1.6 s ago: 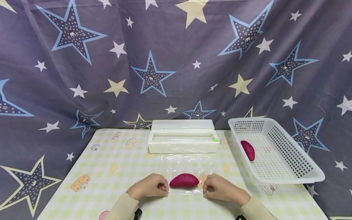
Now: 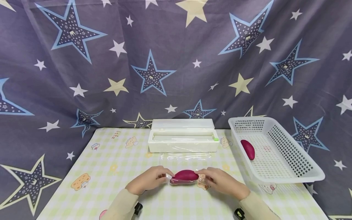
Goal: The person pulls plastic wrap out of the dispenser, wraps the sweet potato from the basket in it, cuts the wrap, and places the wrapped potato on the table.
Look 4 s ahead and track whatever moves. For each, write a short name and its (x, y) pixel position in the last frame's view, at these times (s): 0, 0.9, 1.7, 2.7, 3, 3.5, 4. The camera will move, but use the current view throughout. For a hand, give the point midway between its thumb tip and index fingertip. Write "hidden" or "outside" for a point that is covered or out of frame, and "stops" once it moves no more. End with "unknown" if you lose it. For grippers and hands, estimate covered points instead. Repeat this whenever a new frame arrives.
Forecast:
purple sweet potato: (185, 176) (183, 168) (184, 167) (183, 170) (184, 174) (183, 176) (182, 173)
left hand: (166, 176) (167, 164) (167, 155) (177, 170) (177, 173) stops
right hand: (195, 175) (193, 163) (192, 163) (188, 165) (184, 173) (184, 176) (182, 172)

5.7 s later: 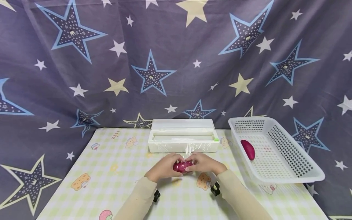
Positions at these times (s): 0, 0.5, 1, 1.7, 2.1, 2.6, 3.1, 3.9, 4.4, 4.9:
purple sweet potato: (183, 166) (182, 164) (183, 162) (182, 159) stops
clear plastic wrap sheet: (185, 160) (183, 159) (184, 158) (183, 156) (182, 154) (181, 154) (180, 155) (179, 156) (179, 156) (182, 157)
left hand: (179, 168) (178, 165) (178, 162) (179, 158) (175, 156) (175, 154) (169, 150) (150, 135) stops
right hand: (181, 165) (184, 160) (191, 156) (180, 159) (180, 156) (180, 153) (180, 153) (180, 153) (182, 151) (195, 141)

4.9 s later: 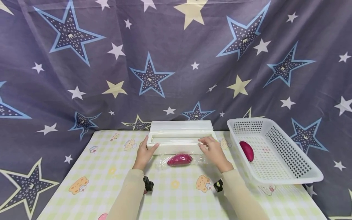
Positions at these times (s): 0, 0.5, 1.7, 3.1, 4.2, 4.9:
green slide cutter: (215, 141) (215, 142) (210, 140) (204, 142) (196, 141) (192, 141)
right hand: (194, 142) (205, 140) (204, 142) (199, 141) (192, 141) (188, 141)

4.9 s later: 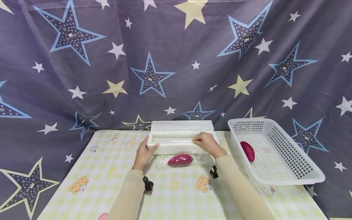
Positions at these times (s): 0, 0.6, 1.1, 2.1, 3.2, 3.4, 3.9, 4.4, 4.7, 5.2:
green slide cutter: (193, 141) (186, 141) (182, 141) (172, 142) (166, 142) (165, 142) (162, 142) (156, 142) (155, 142) (153, 142)
right hand: (188, 141) (181, 141) (177, 141) (168, 141) (162, 141) (161, 141) (158, 141) (154, 141) stops

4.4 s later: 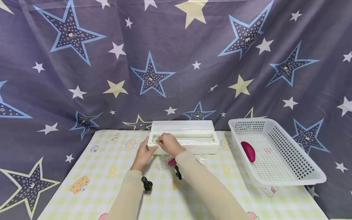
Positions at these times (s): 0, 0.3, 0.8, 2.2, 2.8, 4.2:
purple sweet potato: (172, 162) (172, 162) (172, 162) (172, 162) (172, 162) (181, 161)
clear plastic wrap sheet: (168, 161) (168, 161) (168, 161) (168, 161) (168, 161) (181, 159)
left hand: (148, 139) (148, 139) (148, 139) (148, 139) (148, 141) (173, 156)
right hand: (154, 141) (153, 141) (151, 141) (151, 140) (162, 141) (183, 156)

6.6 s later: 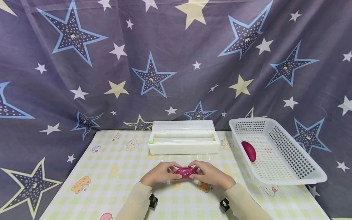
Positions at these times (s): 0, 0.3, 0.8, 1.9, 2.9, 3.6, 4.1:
purple sweet potato: (185, 172) (185, 173) (184, 171) (185, 169) (185, 164) (183, 160) (184, 161)
clear plastic wrap sheet: (185, 170) (185, 171) (184, 169) (185, 169) (185, 164) (183, 160) (184, 161)
left hand: (177, 171) (176, 172) (175, 171) (181, 169) (180, 161) (178, 157) (177, 158)
right hand: (184, 170) (185, 172) (184, 170) (184, 163) (184, 161) (181, 158) (181, 159)

